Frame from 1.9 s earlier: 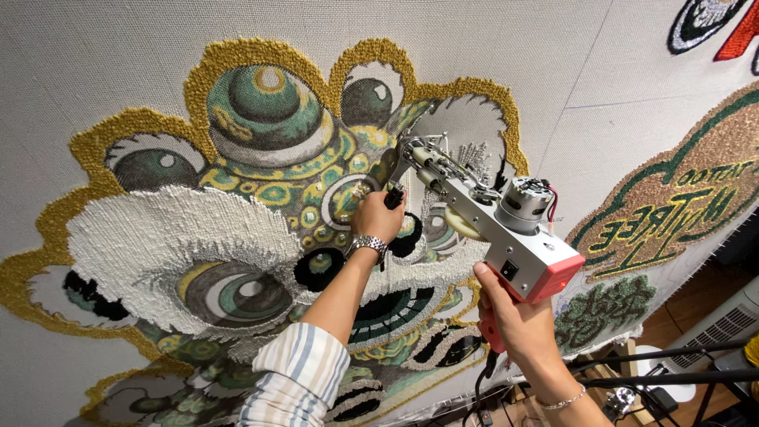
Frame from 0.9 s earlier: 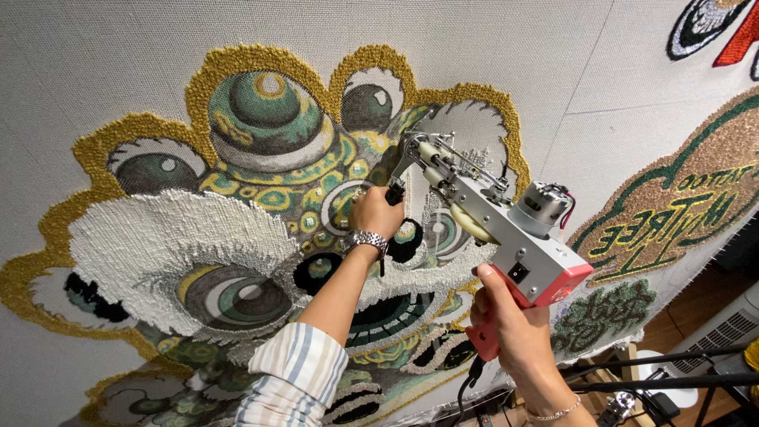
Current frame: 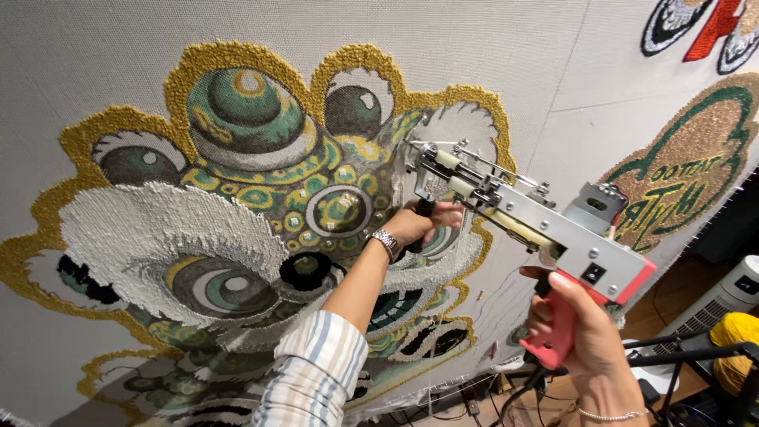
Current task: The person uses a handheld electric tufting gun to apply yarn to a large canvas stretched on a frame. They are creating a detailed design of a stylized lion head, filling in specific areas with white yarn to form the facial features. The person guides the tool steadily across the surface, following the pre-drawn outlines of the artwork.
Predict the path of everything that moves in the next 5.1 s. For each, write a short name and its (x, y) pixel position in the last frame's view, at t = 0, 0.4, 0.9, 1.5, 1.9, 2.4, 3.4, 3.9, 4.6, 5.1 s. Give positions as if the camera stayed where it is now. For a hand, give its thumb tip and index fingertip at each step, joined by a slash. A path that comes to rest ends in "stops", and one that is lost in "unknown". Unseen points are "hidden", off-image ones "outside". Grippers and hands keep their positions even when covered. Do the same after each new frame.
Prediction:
silver and pink tufting gun: (549, 230) (582, 246) (599, 274) (560, 288) (542, 294) (532, 291) (523, 288) (502, 281) (464, 284) (463, 276)
left hand: (455, 219)/(460, 211) (489, 231)/(484, 230) (500, 258)/(483, 262) (463, 283)/(465, 289) (446, 294)/(458, 291) (445, 290)/(451, 298) (444, 294)/(445, 298) (430, 276)/(425, 281) (381, 263)/(376, 260) (382, 255)/(373, 249)
right hand: (556, 277)/(537, 275) (598, 307)/(564, 297) (623, 333)/(580, 317) (580, 336)/(568, 346) (562, 336)/(534, 338) (547, 332)/(522, 335) (537, 327)/(514, 331) (504, 319)/(506, 327) (455, 319)/(455, 325) (454, 311)/(455, 325)

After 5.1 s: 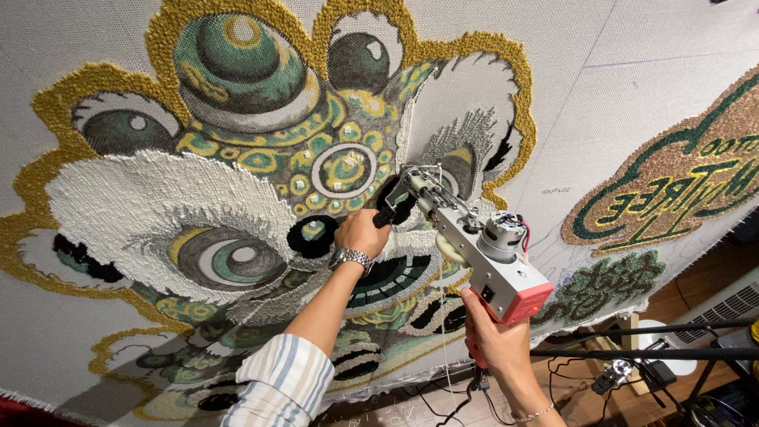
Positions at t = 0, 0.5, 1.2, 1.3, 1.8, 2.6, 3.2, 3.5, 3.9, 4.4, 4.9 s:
silver and pink tufting gun: (478, 253) (481, 241) (484, 230) (485, 228) (490, 216) (494, 196) (498, 183) (500, 177) (504, 170) (508, 166) (528, 174)
left hand: (390, 226)/(380, 219) (391, 214)/(381, 207) (390, 203)/(384, 198) (392, 202)/(385, 196) (393, 191)/(381, 176) (393, 174)/(382, 166) (394, 160)/(379, 152) (391, 153)/(380, 142) (390, 150)/(382, 137) (395, 146)/(385, 133) (436, 152)/(421, 155)
right hand: (467, 292)/(467, 307) (470, 285)/(470, 293) (473, 274)/(474, 284) (473, 272)/(474, 282) (477, 262)/(479, 271) (481, 243)/(484, 247) (481, 231)/(486, 238) (484, 225)/(488, 233) (485, 220)/(490, 228) (490, 216)/(494, 221) (512, 231)/(513, 236)

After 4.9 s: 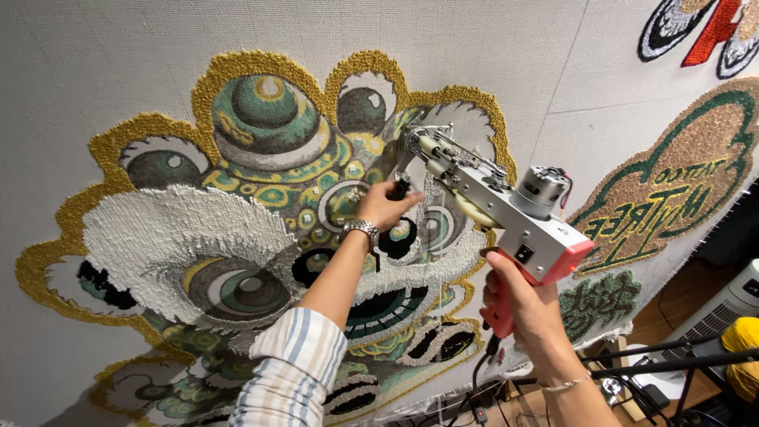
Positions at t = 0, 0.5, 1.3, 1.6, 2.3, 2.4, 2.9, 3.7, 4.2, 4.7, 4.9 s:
silver and pink tufting gun: (504, 211) (587, 236) (561, 297) (553, 301) (543, 299) (543, 299) (537, 295) (549, 301) (554, 298) stops
left hand: (424, 196)/(411, 199) (495, 229)/(487, 226) (467, 293)/(472, 299) (463, 305)/(458, 310) (457, 307)/(451, 315) (458, 307)/(451, 311) (453, 303)/(457, 302) (462, 300)/(472, 296) (468, 291)/(474, 293) stops
right hand: (494, 259)/(495, 264) (608, 295)/(585, 285) (582, 347)/(561, 350) (568, 350)/(546, 350) (557, 342)/(537, 344) (557, 343)/(538, 343) (550, 335)/(531, 338) (584, 353)/(557, 354) (584, 348)/(558, 349) (586, 347)/(567, 346) (585, 343)/(559, 344)

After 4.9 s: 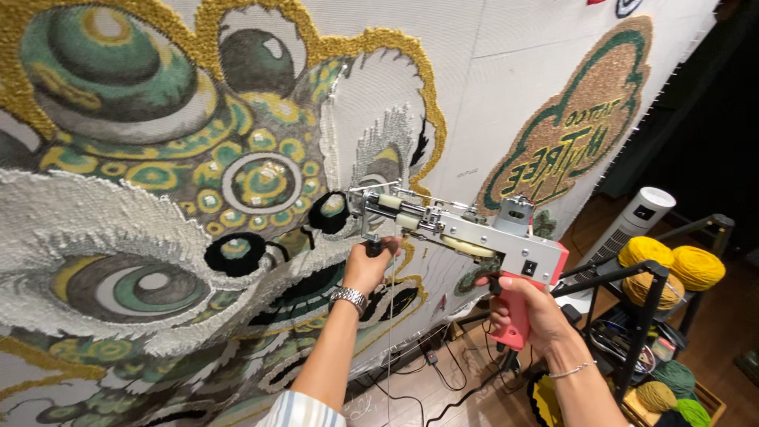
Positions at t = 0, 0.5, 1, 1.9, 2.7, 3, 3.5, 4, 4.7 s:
silver and pink tufting gun: (474, 235) (469, 236) (465, 236) (425, 225) (410, 240) (408, 238) (403, 224) (407, 218) (412, 204)
left hand: (394, 243)/(398, 241) (392, 246)/(394, 249) (391, 247)/(391, 250) (356, 231)/(345, 240) (331, 226)/(324, 241) (328, 225)/(323, 232) (322, 211)/(317, 219) (321, 205)/(314, 211) (319, 190)/(312, 194)
right hand: (504, 280)/(481, 284) (497, 277)/(474, 283) (492, 276)/(469, 283) (431, 268)/(424, 273) (409, 285)/(414, 292) (407, 282)/(411, 288) (403, 271)/(407, 280) (404, 262)/(409, 271) (406, 250)/(411, 256)

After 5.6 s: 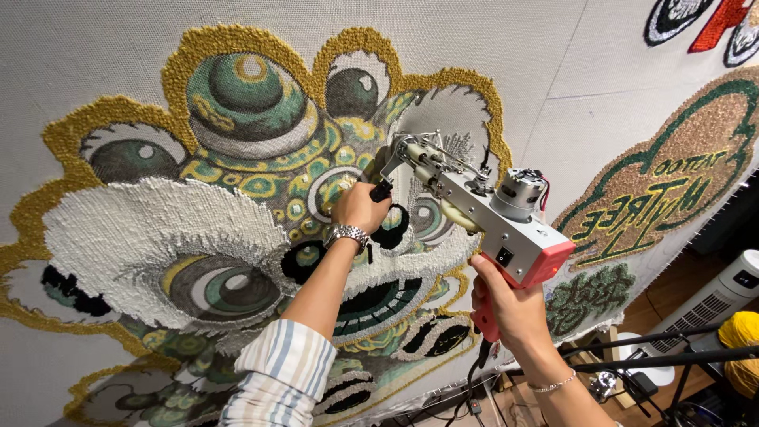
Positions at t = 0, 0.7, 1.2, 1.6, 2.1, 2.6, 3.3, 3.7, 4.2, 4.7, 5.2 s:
silver and pink tufting gun: (486, 217) (491, 198) (511, 201) (577, 232) (564, 288) (547, 303) (541, 303) (535, 298) (523, 287) (477, 278) (479, 275)
left hand: (389, 199)/(381, 201) (388, 185)/(381, 187) (430, 189)/(418, 191) (482, 218)/(484, 221) (458, 274)/(469, 268) (452, 303)/(454, 308) (452, 305)/(441, 307) (454, 298)/(446, 301) (444, 289)/(438, 290) (423, 259)/(413, 266) (420, 253)/(407, 265)
right hand: (477, 261)/(480, 266) (481, 244)/(486, 248) (501, 253)/(502, 251) (598, 294)/(582, 275) (581, 345)/(549, 340) (565, 354)/(544, 355) (555, 347)/(531, 350) (549, 340)/(527, 345) (531, 330)/(511, 335) (477, 321)/(480, 329) (477, 316)/(480, 324)

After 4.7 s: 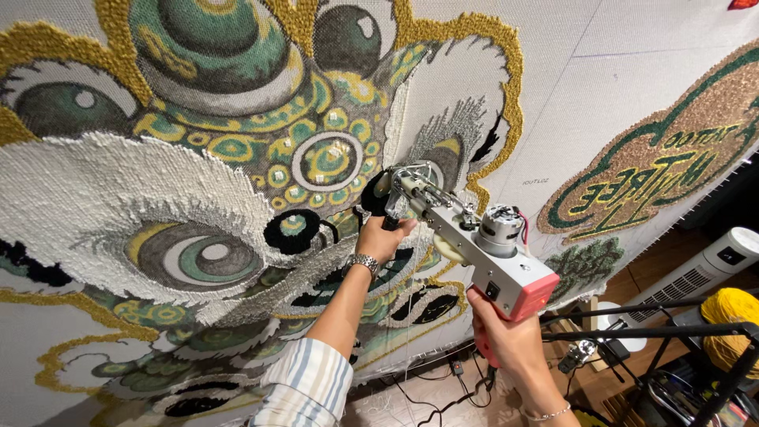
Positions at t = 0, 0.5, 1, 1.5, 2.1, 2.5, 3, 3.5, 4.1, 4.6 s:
silver and pink tufting gun: (474, 247) (477, 243) (474, 236) (479, 225) (487, 208) (496, 196) (505, 181) (516, 158) (529, 131) (583, 163)
left hand: (415, 223)/(404, 229) (413, 216)/(398, 229) (411, 206)/(394, 226) (412, 195)/(396, 216) (414, 181)/(396, 200) (419, 168)/(397, 185) (420, 156)/(399, 178) (423, 133)/(402, 153) (428, 110)/(403, 132) (475, 146)/(478, 148)
right hand: (473, 296)/(475, 303) (473, 291)/(476, 298) (469, 284)/(469, 289) (473, 274)/(476, 281) (482, 260)/(485, 263) (486, 249)/(488, 255) (494, 237)/(495, 241) (505, 218)/(505, 222) (518, 192)/(516, 195) (584, 231)/(556, 218)

